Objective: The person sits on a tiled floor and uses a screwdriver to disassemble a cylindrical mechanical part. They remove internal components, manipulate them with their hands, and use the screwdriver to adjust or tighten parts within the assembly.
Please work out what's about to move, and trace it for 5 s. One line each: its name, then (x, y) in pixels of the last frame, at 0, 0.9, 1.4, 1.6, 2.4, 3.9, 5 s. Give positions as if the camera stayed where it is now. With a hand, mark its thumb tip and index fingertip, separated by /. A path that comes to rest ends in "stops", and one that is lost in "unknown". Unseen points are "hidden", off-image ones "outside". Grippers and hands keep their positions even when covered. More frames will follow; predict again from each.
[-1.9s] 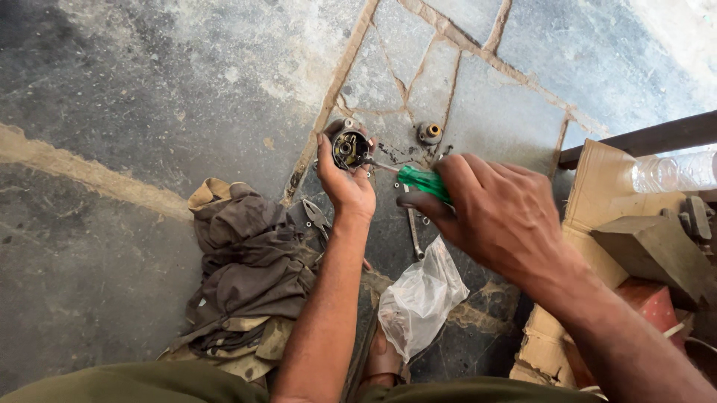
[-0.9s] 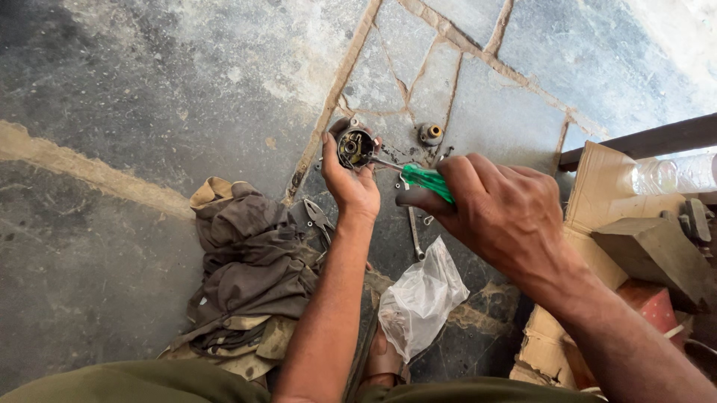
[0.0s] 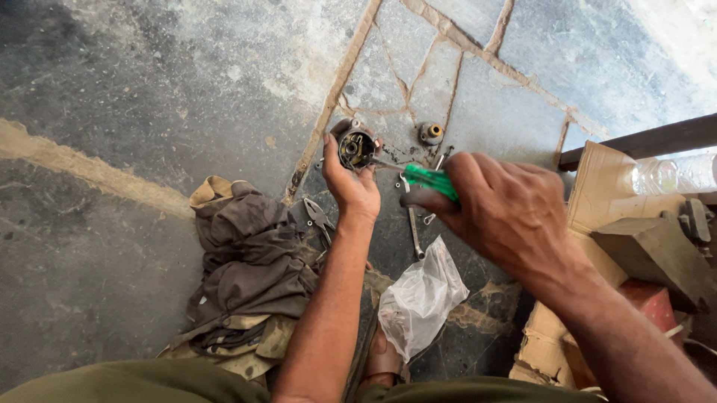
round metal motor end cap with brush holder: (356, 148) (352, 149) (355, 150) (358, 150) (355, 150) (392, 183) (397, 172)
green-handled screwdriver: (417, 175) (409, 177) (409, 182) (412, 182) (424, 163) (436, 242) (436, 242)
left hand: (326, 137)/(344, 123) (322, 136)/(341, 122) (325, 138)/(345, 124) (328, 139)/(347, 125) (324, 139)/(346, 126) (379, 163)/(400, 167) (358, 153)/(397, 147)
right hand: (433, 207)/(465, 193) (412, 211)/(428, 164) (420, 212)/(428, 184) (407, 211)/(443, 190) (434, 181)/(439, 166) (438, 208)/(440, 205) (416, 217)/(423, 211)

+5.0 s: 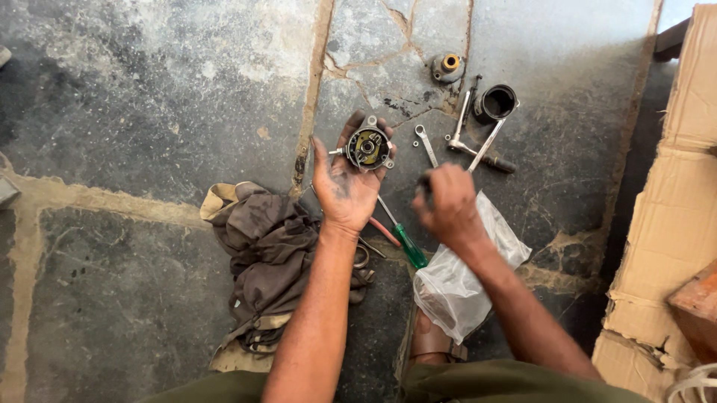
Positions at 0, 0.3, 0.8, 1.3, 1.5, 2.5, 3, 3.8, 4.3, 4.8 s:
round metal motor end cap with brush holder: (369, 147) (391, 147) (389, 143) (394, 145) (397, 147) (397, 150) (406, 156) (371, 118) (332, 110) (332, 123)
small metal screw: hidden hidden (374, 202) hidden hidden hidden hidden (456, 149) (339, 94) hidden
left hand: (310, 137)/(361, 114) (321, 136)/(386, 112) (312, 134)/(386, 107) (318, 134)/(390, 108) (320, 134)/(394, 110) (322, 138)/(396, 115) (331, 139)/(404, 119) (301, 116)/(359, 83) (250, 124)/(302, 70) (255, 139)/(308, 84)
right hand: (419, 189)/(425, 180) (384, 213)/(382, 199) (398, 211)/(393, 199) (391, 212)/(382, 201) (390, 211)/(381, 199) (388, 214)/(378, 199) (390, 224)/(386, 209) (469, 152)/(468, 132) (351, 85)/(337, 74) (347, 121)/(331, 109)

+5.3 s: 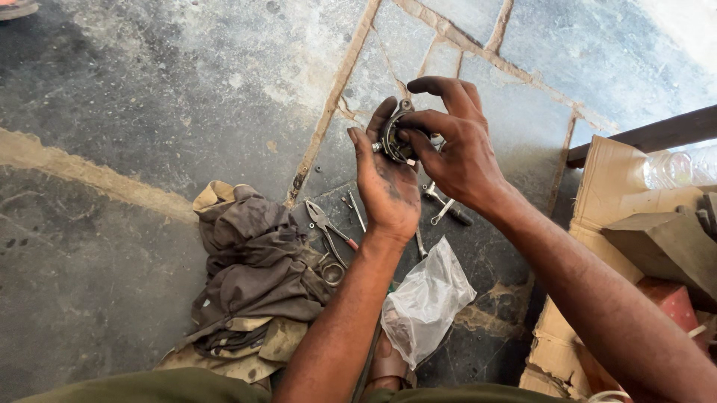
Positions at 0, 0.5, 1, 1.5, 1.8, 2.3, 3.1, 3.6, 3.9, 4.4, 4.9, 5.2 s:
round metal motor end cap with brush holder: (402, 137) (398, 134) (392, 132) (394, 135) (393, 137) (393, 136) (388, 133) (392, 135) (394, 135) (397, 138) (347, 134) (343, 127)
green-handled screwdriver: (355, 209) (355, 209) (355, 209) (355, 209) (355, 209) (355, 209) (355, 209) (355, 209) (355, 209) (355, 209) (355, 209) (373, 254)
left hand: (350, 132)/(393, 105) (347, 131)/(390, 104) (341, 131)/(384, 105) (345, 131)/(387, 105) (347, 132)/(388, 108) (344, 130)/(387, 107) (343, 127)/(384, 106) (348, 129)/(389, 108) (351, 129)/(391, 109) (353, 129)/(394, 109) (300, 123)/(338, 105) (331, 116)/(330, 100)
right hand: (406, 136)/(403, 126) (402, 140)/(401, 126) (399, 140)/(397, 128) (402, 141)/(398, 127) (400, 145)/(402, 131) (399, 143)/(393, 129) (395, 143)/(391, 127) (393, 142)/(396, 131) (395, 142)/(396, 129) (399, 146)/(398, 130) (394, 169)/(406, 160) (382, 290)/(378, 263)

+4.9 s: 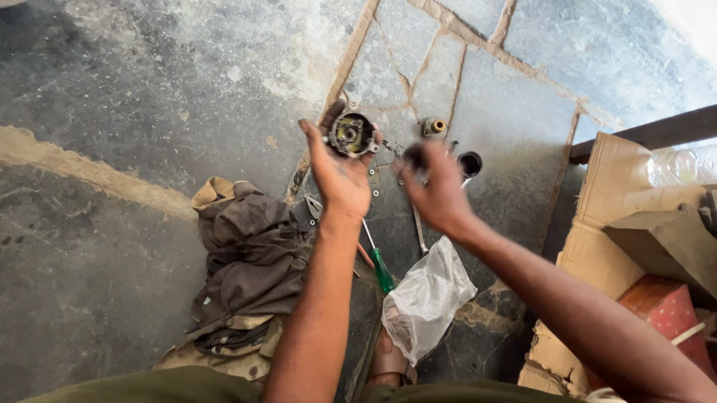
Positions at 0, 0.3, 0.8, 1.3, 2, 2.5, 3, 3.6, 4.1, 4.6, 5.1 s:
round metal motor end cap with brush holder: (351, 133) (347, 126) (338, 125) (326, 128) (327, 132) (335, 137) (339, 138) (336, 140) (340, 143) stops
green-handled screwdriver: (378, 259) (375, 254) (391, 186) (407, 146) (384, 166) (409, 149) (411, 141) (401, 136) (389, 143) (396, 148) (409, 146)
left hand: (302, 122)/(342, 102) (334, 115)/(333, 97) (358, 129)/(329, 96) (341, 120)/(322, 103) (341, 122)/(324, 109) (350, 126)/(334, 116) (354, 130)/(339, 118) (349, 131)/(333, 117) (352, 134)/(337, 121) stops
right hand: (398, 168)/(411, 159) (384, 290)/(380, 262) (412, 200)/(410, 180) (455, 159)/(469, 135) (427, 190)/(433, 162) (445, 154)/(466, 143) (437, 139)/(462, 133) (425, 141)/(446, 125) (405, 154)/(425, 132) (410, 159)/(427, 138) (406, 157)/(441, 145)

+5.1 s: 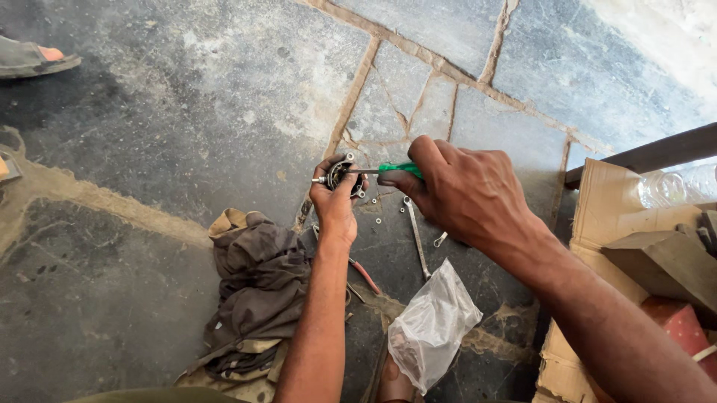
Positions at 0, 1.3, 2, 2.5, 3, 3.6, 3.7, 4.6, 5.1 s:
green-handled screwdriver: (390, 170) (379, 174) (387, 170) (378, 170) (379, 169) (385, 164) (390, 170) (375, 174) (378, 172)
right hand: (393, 181)/(423, 170) (389, 195)/(389, 162) (392, 184)/(407, 159) (386, 190)/(400, 165) (382, 187)/(399, 163) (386, 175)/(408, 151) (402, 182)/(433, 170) (378, 192)/(398, 164) (389, 189)/(399, 161)

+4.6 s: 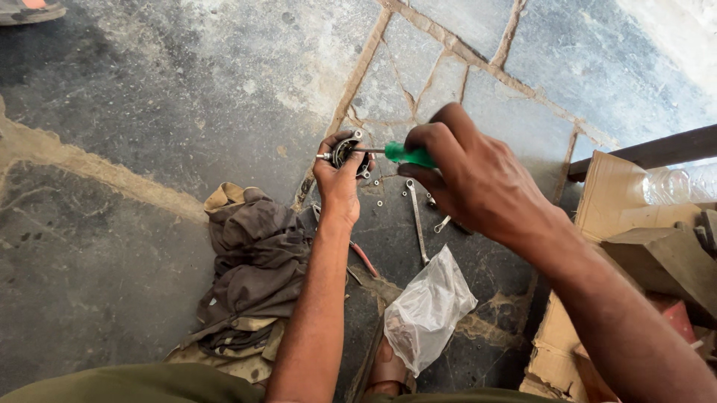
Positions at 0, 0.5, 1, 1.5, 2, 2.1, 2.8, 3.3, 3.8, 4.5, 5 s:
round metal motor end cap with brush holder: (351, 156) (352, 158) (342, 154) (349, 157) (353, 157) (351, 155) (336, 157) (338, 182) (353, 197) (363, 197) (362, 194)
green-handled screwdriver: (395, 152) (398, 150) (395, 156) (398, 155) (399, 150) (396, 155) (407, 180) (382, 203) (395, 214) (405, 220) (408, 218)
left hand: (362, 148)/(350, 137) (362, 151)/(351, 138) (355, 149)/(342, 136) (360, 150)/(348, 137) (364, 153)/(352, 137) (363, 151)/(351, 135) (349, 159)/(345, 143) (322, 159)/(342, 163) (345, 171)/(353, 170) (352, 164)/(370, 184) (350, 163)/(367, 183)
right hand: (397, 171)/(421, 142) (409, 169)/(421, 139) (412, 178)/(423, 142) (409, 184)/(417, 141) (405, 176)/(420, 132) (412, 178)/(420, 142) (423, 199)/(425, 173) (406, 224)/(393, 203) (405, 228)/(400, 213) (422, 238)/(403, 213) (421, 243)/(405, 212)

